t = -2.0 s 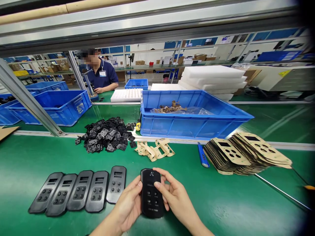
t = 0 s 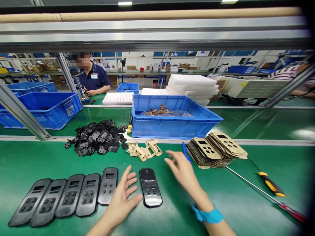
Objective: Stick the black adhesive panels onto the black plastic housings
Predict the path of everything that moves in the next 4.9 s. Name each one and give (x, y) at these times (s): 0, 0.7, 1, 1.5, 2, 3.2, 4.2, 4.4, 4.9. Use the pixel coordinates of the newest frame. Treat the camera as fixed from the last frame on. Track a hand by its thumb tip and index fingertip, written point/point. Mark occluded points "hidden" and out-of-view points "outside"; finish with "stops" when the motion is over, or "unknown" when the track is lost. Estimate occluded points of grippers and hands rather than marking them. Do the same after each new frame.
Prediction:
black plastic housing: (108, 186) (108, 186) (108, 186) (108, 186) (108, 186) (138, 186) (141, 188) stops
black adhesive panel: (206, 148) (156, 173) (147, 189) (177, 163) (172, 161) (161, 181) (142, 188) stops
tan backing paper: hidden hidden hidden (148, 176) (124, 149) stops
left hand: (140, 193)/(130, 167) (138, 181)/(138, 173) (138, 184)/(133, 190) (135, 175)/(130, 181) (120, 186)/(112, 166) (138, 186)/(138, 172) (139, 185)/(140, 171) (140, 186)/(141, 171) (155, 212)/(140, 169)
right hand: (168, 159)/(166, 152) (167, 162)/(162, 159) (146, 194)/(143, 172) (191, 165)/(173, 152) (182, 158)/(170, 150) (162, 164)/(154, 157) (144, 180)/(142, 166) (144, 181)/(143, 165) (145, 181)/(144, 171)

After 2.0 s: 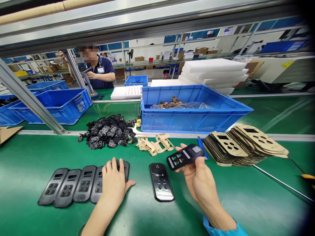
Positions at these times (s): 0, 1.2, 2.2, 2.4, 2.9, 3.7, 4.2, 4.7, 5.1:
black plastic housing: (123, 170) (148, 180) (151, 182) (152, 183) (152, 183) (161, 180) stops
black adhesive panel: (186, 157) (174, 177) (152, 182) (152, 184) (152, 183) (163, 179) stops
black adhesive panel: hidden hidden hidden hidden hidden (228, 144) (225, 144) (159, 181) (164, 186)
left hand: (130, 178)/(122, 159) (148, 180)/(148, 166) (149, 179)/(150, 165) (150, 181)/(151, 166) (166, 207)/(150, 163) (150, 180)/(139, 161) (150, 181)/(144, 164) (147, 179)/(142, 181) (147, 185)/(143, 185)
right hand: (198, 154)/(184, 145) (174, 160)/(165, 152) (155, 175)/(153, 161) (155, 175)/(154, 160) (156, 175)/(154, 165) (171, 161)/(169, 155) (232, 147)/(226, 145) (160, 182)/(156, 163) (162, 203)/(155, 170)

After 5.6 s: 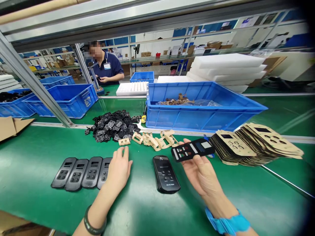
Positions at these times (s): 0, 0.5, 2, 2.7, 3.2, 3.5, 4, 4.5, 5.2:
black plastic housing: (104, 172) (128, 173) (158, 171) (160, 173) (160, 172) (170, 168) (170, 174) stops
black adhesive panel: (192, 149) (188, 163) (159, 170) (160, 172) (161, 171) (171, 166) (171, 174) stops
black adhesive panel: hidden hidden hidden hidden hidden (236, 143) (231, 142) (183, 159) (164, 188)
left hand: (129, 160)/(128, 147) (128, 181)/(126, 155) (150, 163)/(154, 159) (159, 175)/(155, 157) (171, 196)/(154, 154) (159, 178)/(146, 150) (151, 168)/(153, 156) (155, 170)/(153, 158) (156, 188)/(151, 189)
right hand: (192, 151)/(186, 141) (202, 161)/(178, 145) (163, 166)/(161, 154) (163, 166)/(161, 155) (163, 167)/(161, 156) (171, 159)/(167, 148) (223, 148)/(226, 139) (196, 151)/(189, 148) (167, 215)/(157, 174)

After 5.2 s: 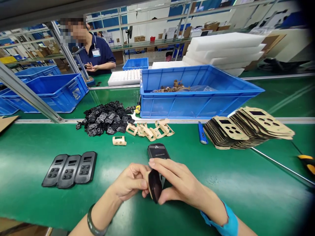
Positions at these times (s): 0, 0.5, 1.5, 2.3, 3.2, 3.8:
black plastic housing: (86, 167) (86, 167) (144, 153) (159, 161) (160, 163) (159, 164)
black adhesive panel: (155, 184) (211, 138) (198, 156) (161, 160) (162, 162) (161, 164)
tan backing paper: (148, 182) (137, 149) stops
left hand: (148, 181)/(144, 181) (127, 151)/(127, 137) (143, 150)/(141, 138) (151, 154)/(152, 145) (162, 167)/(156, 145) (163, 167)/(152, 144)
right hand: (160, 207)/(149, 167) (237, 140)/(207, 125) (222, 143)/(186, 129) (165, 152)/(162, 140) (165, 154)/(162, 141) (164, 156)/(162, 142)

